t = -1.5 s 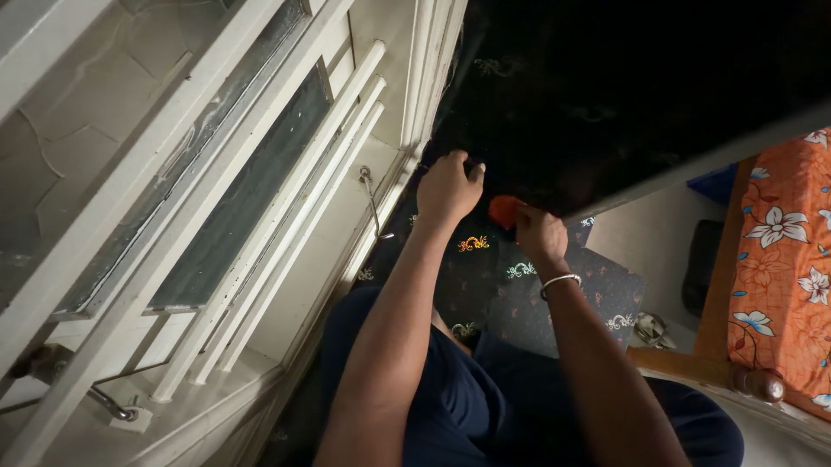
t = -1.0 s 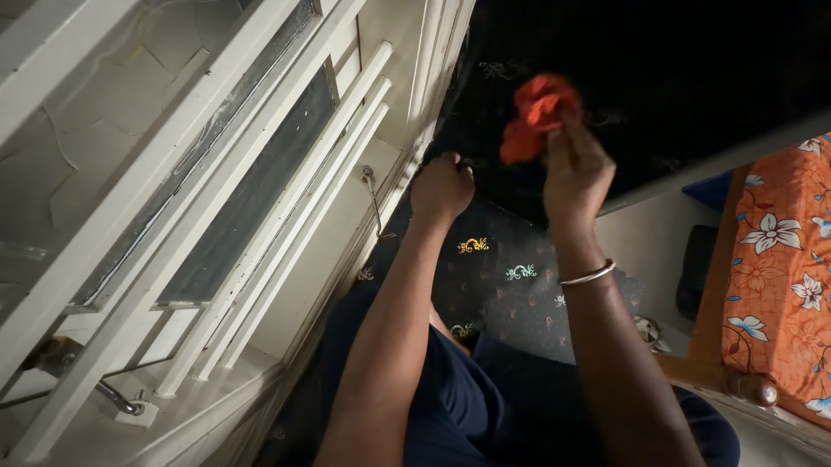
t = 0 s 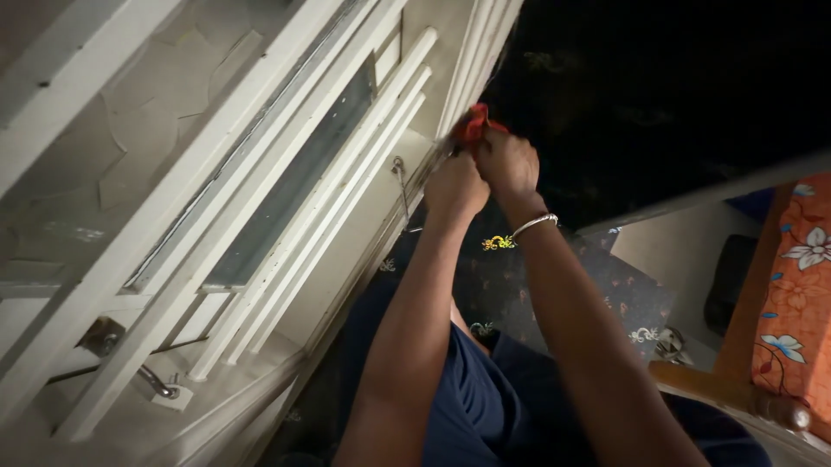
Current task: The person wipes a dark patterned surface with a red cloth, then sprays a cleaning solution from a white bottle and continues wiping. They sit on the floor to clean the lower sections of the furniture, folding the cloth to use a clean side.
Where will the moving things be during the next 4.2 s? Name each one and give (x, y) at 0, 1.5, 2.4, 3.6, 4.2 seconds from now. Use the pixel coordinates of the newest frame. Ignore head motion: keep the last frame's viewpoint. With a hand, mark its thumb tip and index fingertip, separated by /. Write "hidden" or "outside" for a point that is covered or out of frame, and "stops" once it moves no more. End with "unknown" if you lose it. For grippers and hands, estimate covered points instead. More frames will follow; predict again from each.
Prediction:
red cloth: (476, 127) (612, 102) (497, 170) (559, 226) (560, 236)
left hand: (477, 174)/(470, 155) (474, 162)/(468, 145) (480, 157)/(472, 144) (478, 161)/(466, 144) (478, 155)/(466, 139)
right hand: (480, 141)/(484, 142) (619, 122)/(634, 95) (464, 188)/(477, 175) (549, 239)/(554, 228) (540, 245)/(549, 219)

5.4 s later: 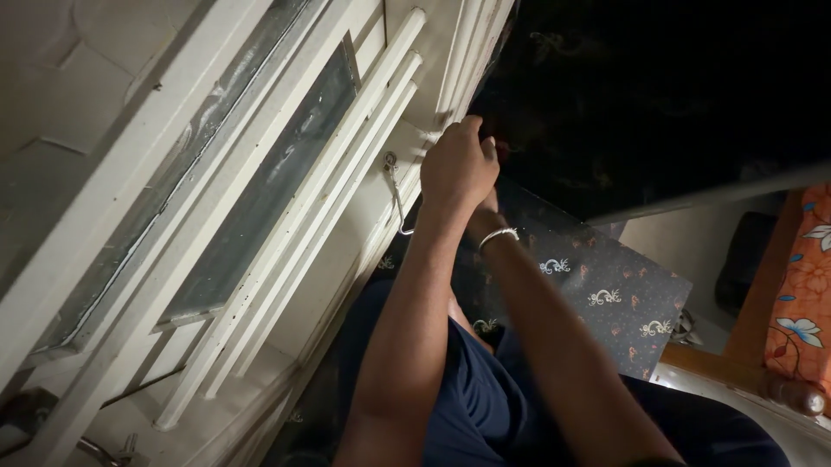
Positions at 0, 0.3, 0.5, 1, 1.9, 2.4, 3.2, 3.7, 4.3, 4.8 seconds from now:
red cloth: (441, 215) (413, 212) (407, 222) (511, 246) (501, 217) (484, 215) (497, 209) (602, 246) (603, 252) (522, 201)
right hand: (442, 184)/(446, 167) (426, 228)/(429, 215) (423, 248)/(426, 239) (519, 243)/(518, 225) (440, 231)/(454, 190) (425, 225)/(431, 188) (486, 229)/(489, 203) (583, 253)/(598, 233) (581, 248)/(603, 237) (493, 206)/(510, 188)

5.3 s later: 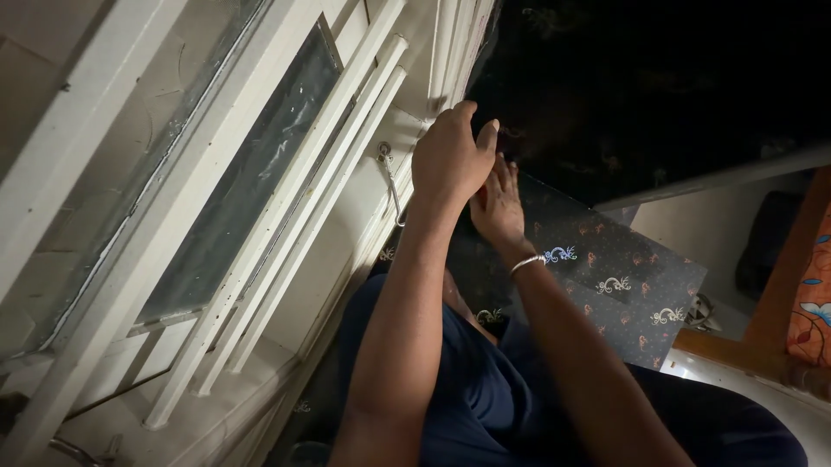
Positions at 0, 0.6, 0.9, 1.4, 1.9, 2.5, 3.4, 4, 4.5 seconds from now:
red cloth: (486, 193) (438, 196) (414, 197) (478, 216) (548, 225) (528, 250) (544, 282) (575, 266) (515, 264)
left hand: (494, 122)/(468, 107) (500, 123)/(475, 106) (500, 121)/(475, 105) (497, 128)/(473, 112) (503, 137)/(480, 120) (504, 135)/(481, 119) (504, 142)/(482, 125) stops
right hand: (472, 192)/(485, 161) (441, 187)/(449, 159) (426, 215)/(429, 184) (499, 231)/(481, 206) (552, 245)/(554, 219) (540, 256)/(533, 243) (556, 276)/(550, 261) (609, 255)/(596, 250) (503, 290)/(526, 244)

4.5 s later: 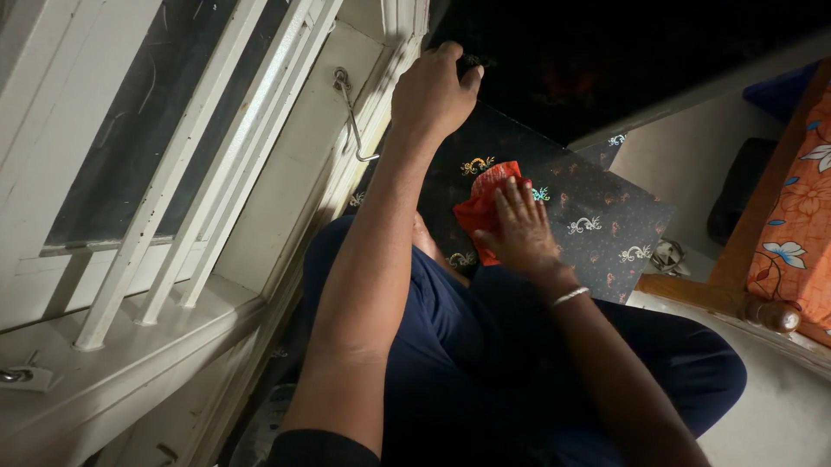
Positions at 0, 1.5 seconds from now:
red cloth: (490, 205) (385, 143)
right hand: (477, 232)/(501, 185) (380, 171)/(388, 127)

